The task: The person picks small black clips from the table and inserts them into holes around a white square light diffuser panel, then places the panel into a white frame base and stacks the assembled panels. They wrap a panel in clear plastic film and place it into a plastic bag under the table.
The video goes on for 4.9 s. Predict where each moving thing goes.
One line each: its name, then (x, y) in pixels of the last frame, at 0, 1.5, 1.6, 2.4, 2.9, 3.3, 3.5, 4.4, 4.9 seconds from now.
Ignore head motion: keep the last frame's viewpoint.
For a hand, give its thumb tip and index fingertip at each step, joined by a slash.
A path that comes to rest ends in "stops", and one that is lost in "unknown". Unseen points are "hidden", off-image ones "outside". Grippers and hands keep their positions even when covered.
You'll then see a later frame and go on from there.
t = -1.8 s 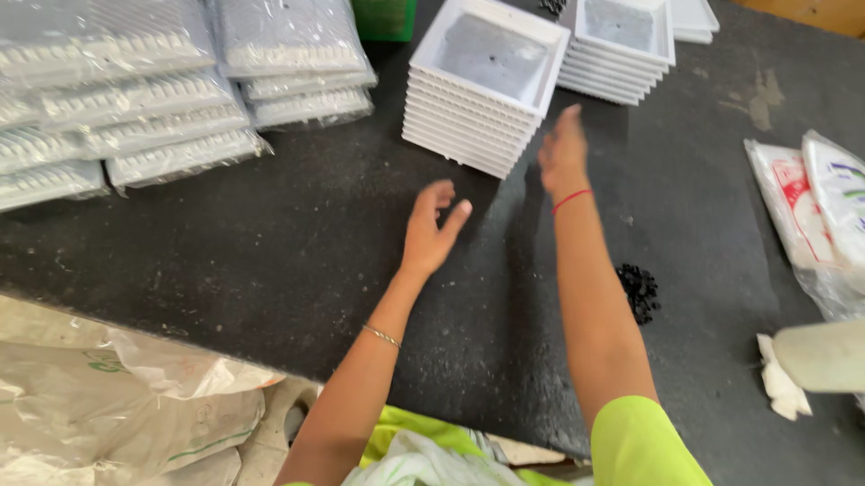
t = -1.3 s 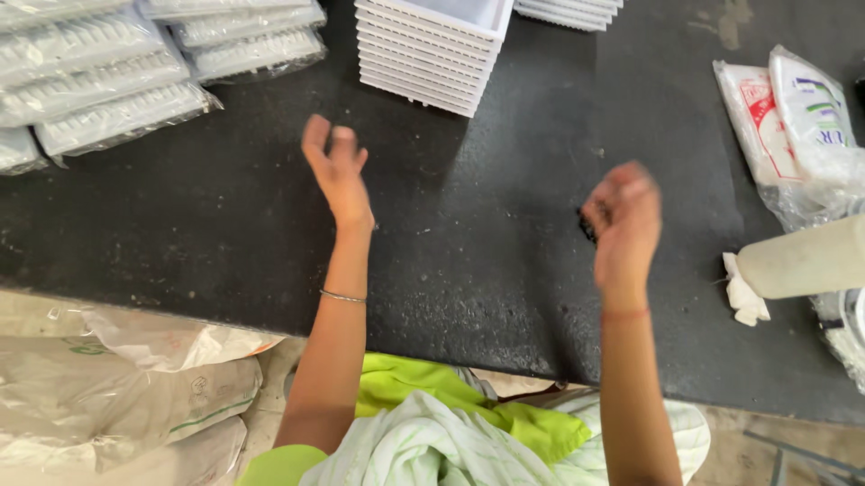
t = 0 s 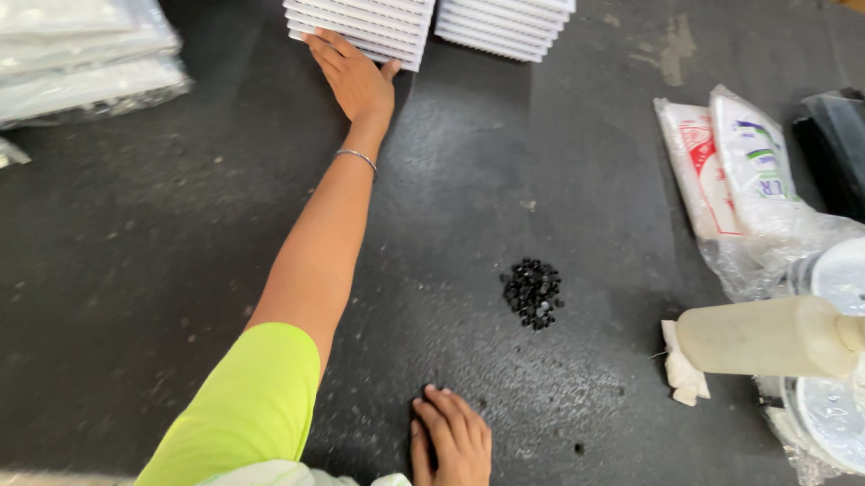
stack of white square trays: (359, 24) (192, 194) stops
white square ribbed panel: (92, 14) (92, 14) (92, 14) outside (354, 277) (377, 272) (382, 271) (391, 294) (384, 272)
white square ribbed panel: outside outside outside outside (314, 249) (353, 266) (358, 268) (366, 301) (359, 274)
clear plastic bag: outside outside outside outside (340, 276) (369, 271) (372, 272) (379, 299) (379, 272)
right hand: (417, 425)/(421, 404) (431, 394)/(433, 373) (431, 394)/(433, 373) (423, 381)/(427, 359) outside (376, 325)/(406, 250) (380, 321)/(396, 250) (410, 289)/(412, 274) (464, 273)/(463, 270)

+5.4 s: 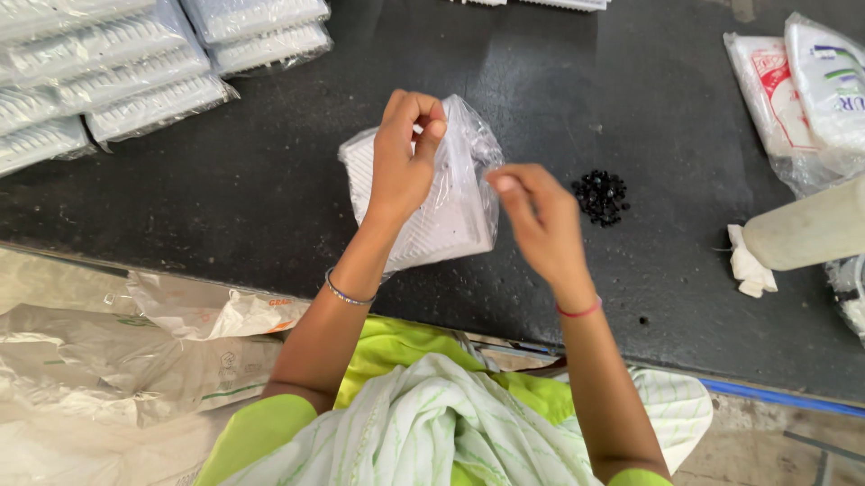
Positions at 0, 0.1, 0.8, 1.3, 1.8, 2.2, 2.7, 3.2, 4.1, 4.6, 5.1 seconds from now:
white square ribbed panel: (426, 200) (423, 197) (435, 220) (440, 222) (445, 217) (447, 209) (452, 211) (473, 208) (500, 181) (513, 179) (515, 192)
white square ribbed panel: hidden hidden hidden hidden hidden hidden hidden hidden hidden (506, 215) (489, 230)
clear plastic bag: (430, 189) (426, 189) (457, 226) (468, 227) (464, 223) (462, 214) (458, 214) (458, 209) (269, 214) (85, 291) (156, 303)
left hand: (445, 122)/(439, 124) (451, 123)/(445, 123) (523, 173)/(519, 173) (497, 161)/(487, 144) (409, 143)/(403, 154) (392, 139)/(387, 149) (385, 180)/(387, 195) (375, 178)/(370, 184) (290, 229)/(255, 184) (69, 336)/(49, 314) (190, 260)/(155, 260)
right hand: (503, 184)/(506, 166) (474, 194)/(484, 161) (537, 267)/(527, 251) (534, 230)/(575, 184) (539, 224)/(546, 198) (528, 211)/(533, 203) (521, 225)/(517, 229) (543, 215)/(539, 219) (562, 192)/(554, 195) (574, 194)/(569, 197) (576, 203)/(570, 210)

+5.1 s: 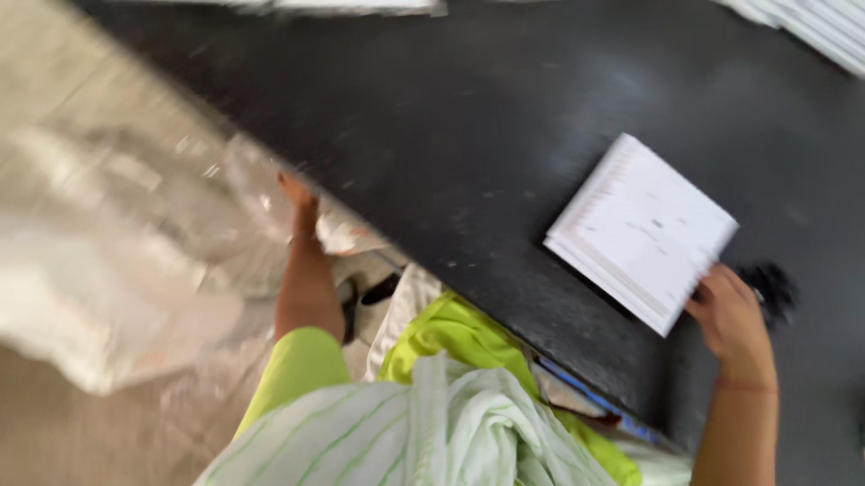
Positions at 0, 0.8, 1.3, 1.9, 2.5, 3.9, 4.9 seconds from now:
white square ribbed panel: (649, 229) (619, 224) (618, 217) (617, 197) (584, 141) (607, 168) (634, 249)
white square ribbed panel: (608, 260) (570, 274) (570, 274) (572, 247) (559, 199) (594, 115) (594, 115)
left hand: (300, 154)/(270, 140) (324, 181)/(317, 183) (337, 222)/(357, 218) (565, 142)/(570, 127) (520, 105)/(527, 89) (549, 130)/(555, 106) (600, 189)/(598, 190)
right hand: (705, 269)/(695, 272) (673, 269)/(662, 265) (663, 314)/(661, 292) (626, 295)/(649, 271) (658, 235)/(667, 218) (648, 208)/(650, 197) (679, 298)/(676, 282)

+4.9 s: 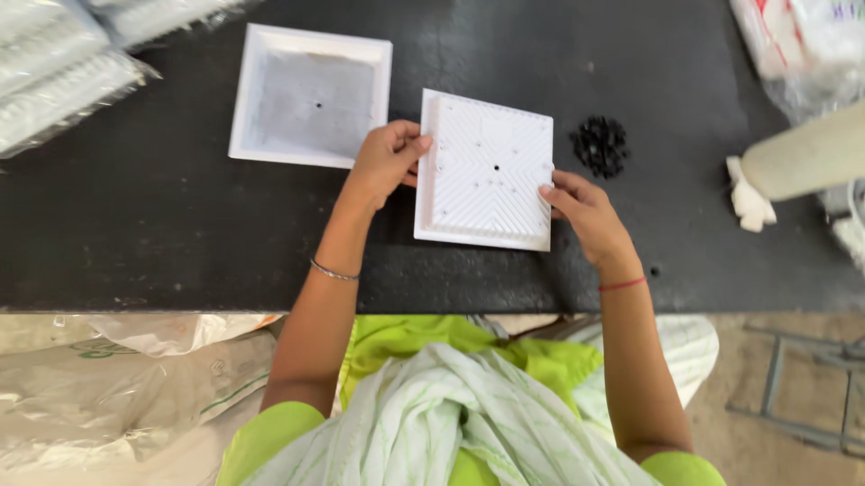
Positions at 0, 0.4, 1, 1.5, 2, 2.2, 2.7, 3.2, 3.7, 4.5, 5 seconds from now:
left hand: (427, 138)/(430, 139) (419, 142)/(421, 142) (421, 139)/(420, 141) (424, 140)/(423, 140) (426, 139)/(425, 140) (426, 140)/(424, 140) (445, 146)/(434, 137) (448, 149)/(436, 136) (450, 149)/(437, 134) (445, 143)/(434, 141) (430, 146)/(433, 127)
right hand: (546, 188)/(541, 174) (575, 197)/(581, 184) (594, 184)/(596, 177) (586, 190)/(589, 185) (586, 200)/(591, 192) (583, 201)/(589, 193) (516, 176)/(513, 162) (502, 175)/(500, 161) (511, 155)/(515, 117) (501, 181)/(483, 103) (552, 144)/(566, 120)

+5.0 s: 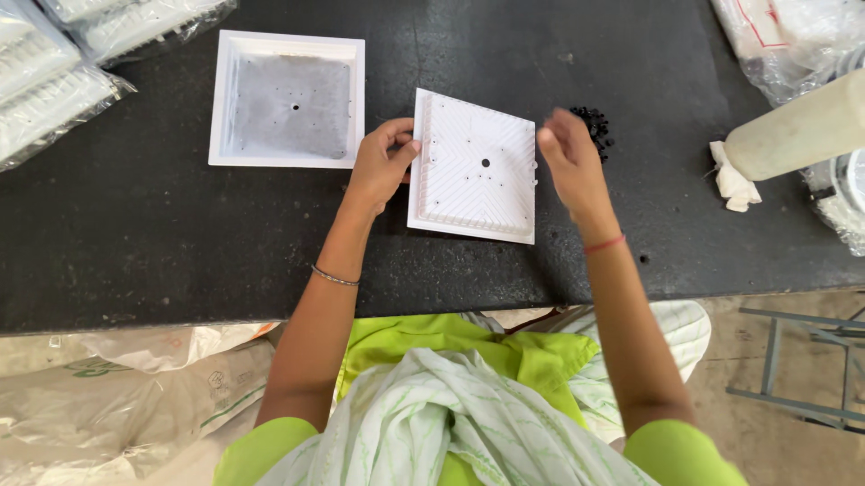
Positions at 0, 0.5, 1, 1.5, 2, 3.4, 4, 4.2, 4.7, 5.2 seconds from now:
white square ribbed panel: (476, 166) (492, 155) (483, 161) (478, 165) (468, 167) (552, 16) stops
white square ribbed panel: (289, 101) (289, 101) (289, 101) (289, 101) (289, 101) (289, 101) (295, 96) (335, 107) (415, 125) (414, 126)
small black clip: (485, 163) (495, 166) (476, 170) (472, 164) (464, 166) (546, 19) stops
left hand: (419, 144)/(421, 126) (425, 135)/(428, 106) (410, 131)/(416, 103) (393, 120)/(412, 113) (368, 94)/(415, 95) (337, 88)/(338, 92) (381, 117)/(362, 106) (421, 129)/(407, 110) (317, 111)/(325, 87) (309, 126)/(323, 95)
right hand: (540, 136)/(552, 111) (582, 169)/(547, 158) (550, 195)/(541, 173) (527, 229)/(500, 218) (508, 240)/(479, 229) (466, 99)/(501, 42) (512, 267)/(507, 275) (503, 259)/(498, 269) (484, 260)/(482, 265) (492, 219)/(501, 200)

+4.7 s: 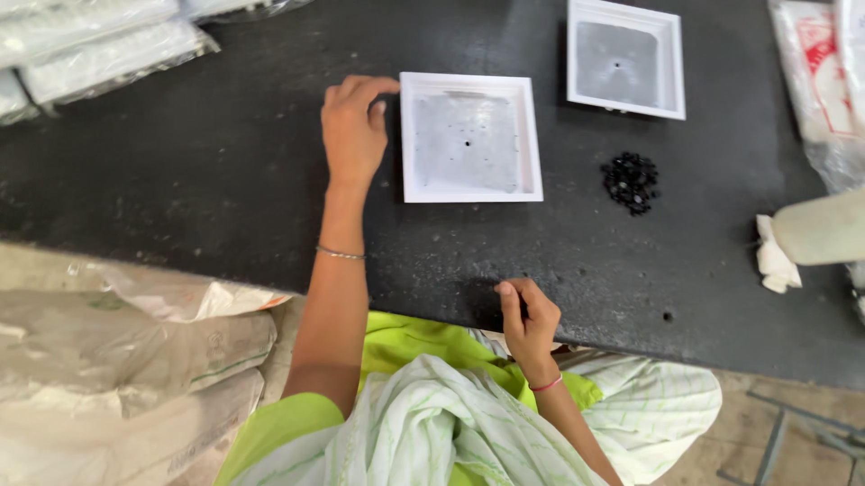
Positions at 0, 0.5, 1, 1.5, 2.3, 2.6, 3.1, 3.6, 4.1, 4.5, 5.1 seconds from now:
white square ribbed panel: (469, 139) (468, 139) (471, 137) (472, 138) (484, 144) (514, 138) (495, 181) (487, 190) (485, 201) (493, 200) (497, 199)
small black clip: hidden hidden hidden hidden hidden hidden hidden hidden hidden (581, 164) (507, 198)
left hand: (380, 107)/(394, 86) (368, 119)/(389, 93) (372, 118)/(394, 96) (390, 133)/(409, 116) (406, 133)/(423, 122) (428, 130)/(435, 116) (435, 156)/(442, 146) (430, 169)/(435, 146) (428, 143)/(427, 153) (440, 143)/(432, 157) (451, 147)/(435, 155)
right hand: (507, 283)/(504, 288) (524, 245)/(537, 229) (550, 204)/(547, 171) (563, 169)/(554, 142) (557, 153)/(543, 144) (592, 166)/(594, 147) (568, 201)/(559, 191) (560, 222)/(563, 209) (606, 173)/(615, 169) (582, 172)/(587, 162) (510, 206)/(506, 190)

